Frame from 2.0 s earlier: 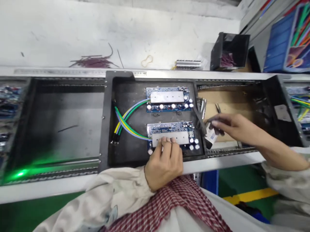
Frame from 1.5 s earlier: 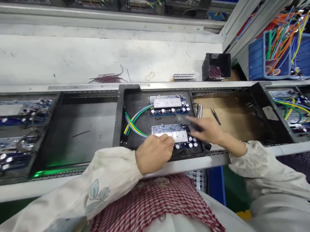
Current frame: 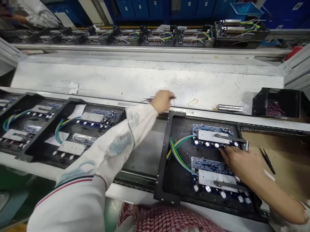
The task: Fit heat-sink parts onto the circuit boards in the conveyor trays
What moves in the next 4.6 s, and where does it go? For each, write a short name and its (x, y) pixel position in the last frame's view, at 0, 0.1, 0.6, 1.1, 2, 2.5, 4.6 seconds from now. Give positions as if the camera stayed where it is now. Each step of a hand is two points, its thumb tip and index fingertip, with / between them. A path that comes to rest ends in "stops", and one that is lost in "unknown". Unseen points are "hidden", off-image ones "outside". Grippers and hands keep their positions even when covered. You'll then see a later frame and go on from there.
thin purple wire pieces: hidden hidden (158, 91) (165, 91) (184, 122) (183, 122) (183, 154)
left hand: (172, 107)/(178, 105) (163, 99)/(163, 97) (157, 93)/(157, 92) (160, 95)/(165, 94) (179, 123)/(183, 123) (178, 123)/(182, 122) unknown

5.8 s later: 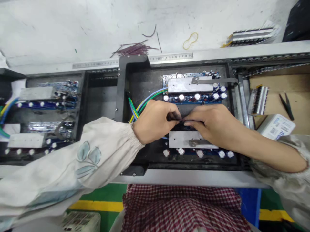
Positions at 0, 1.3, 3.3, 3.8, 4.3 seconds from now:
black tray with two circuit boards: (178, 115) (179, 111) (94, 132) hidden hidden
dark metal clamp arm: (203, 142) (203, 142) (75, 161) hidden hidden
dark metal clamp arm: (215, 81) (215, 81) (71, 89) hidden hidden
left hand: (176, 121)/(180, 121) (134, 132)/(123, 104) (63, 157)/(52, 149) unknown
right hand: (187, 121)/(183, 123) (194, 123)/(192, 124) unknown

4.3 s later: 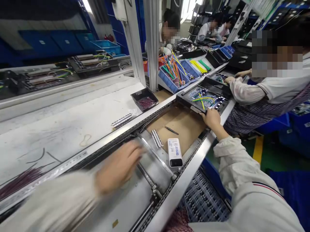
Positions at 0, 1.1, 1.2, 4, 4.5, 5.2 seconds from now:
black tray with two circuit boards: (203, 101) (112, 195) (96, 213) (103, 217) stops
yellow, green and blue cable bundle: (200, 97) (200, 97) (200, 97) (200, 97) (95, 182) (150, 156)
yellow, green and blue cable bundle: (202, 104) (202, 104) (127, 204) hidden outside outside
left hand: (147, 149)/(154, 145) outside/(64, 220) (56, 227)/(53, 217) unknown
right hand: (201, 113)/(207, 113) (162, 150)/(167, 154) (139, 158)/(146, 158) (209, 168)/(210, 168) unknown

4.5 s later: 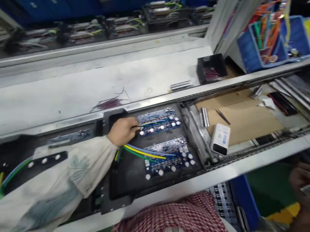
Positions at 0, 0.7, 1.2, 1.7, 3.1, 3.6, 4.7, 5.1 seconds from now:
silver aluminium heat sink: hidden (141, 119) (145, 121) (144, 121) (153, 121) (150, 121) (151, 121) (154, 119)
yellow, green and blue cable bundle: (140, 126) (140, 127) hidden hidden (115, 143) (113, 150) (112, 150) hidden

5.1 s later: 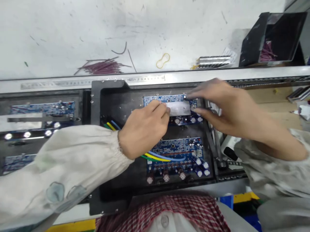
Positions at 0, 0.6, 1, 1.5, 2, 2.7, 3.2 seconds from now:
left hand: (161, 118)/(167, 113) (159, 119)/(170, 112) (159, 117)/(170, 112) (158, 117)/(171, 113) (162, 116)/(171, 114) (175, 113)/(176, 109) (176, 112)/(175, 113)
right hand: (191, 114)/(184, 106) (185, 127)/(191, 119) (192, 122)/(189, 113) (184, 115)/(173, 105) (183, 115)/(173, 104) (189, 101)/(188, 103) (209, 104)/(195, 112)

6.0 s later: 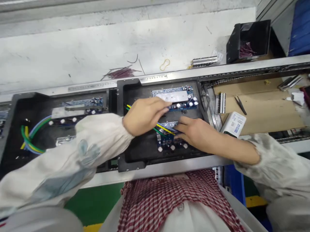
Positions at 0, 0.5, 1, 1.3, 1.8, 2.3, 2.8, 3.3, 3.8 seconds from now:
yellow, green and blue cable bundle: (161, 128) (158, 135) (156, 135) (156, 135) (156, 135) (156, 135) (155, 135) (155, 134) (155, 129)
left hand: (166, 112)/(171, 107) (157, 136)/(160, 135) (154, 133)/(157, 136) (154, 133)/(157, 136) (153, 134)/(157, 136) (153, 134)/(157, 136) (154, 133)/(156, 137) (152, 133)/(156, 137) (156, 113)/(158, 115)
right hand: (181, 136)/(180, 132) (171, 139)/(171, 139) (183, 109)/(189, 110) (187, 109)/(187, 107) (195, 107)/(193, 103) (189, 107)/(194, 109) (189, 108)/(192, 111) stops

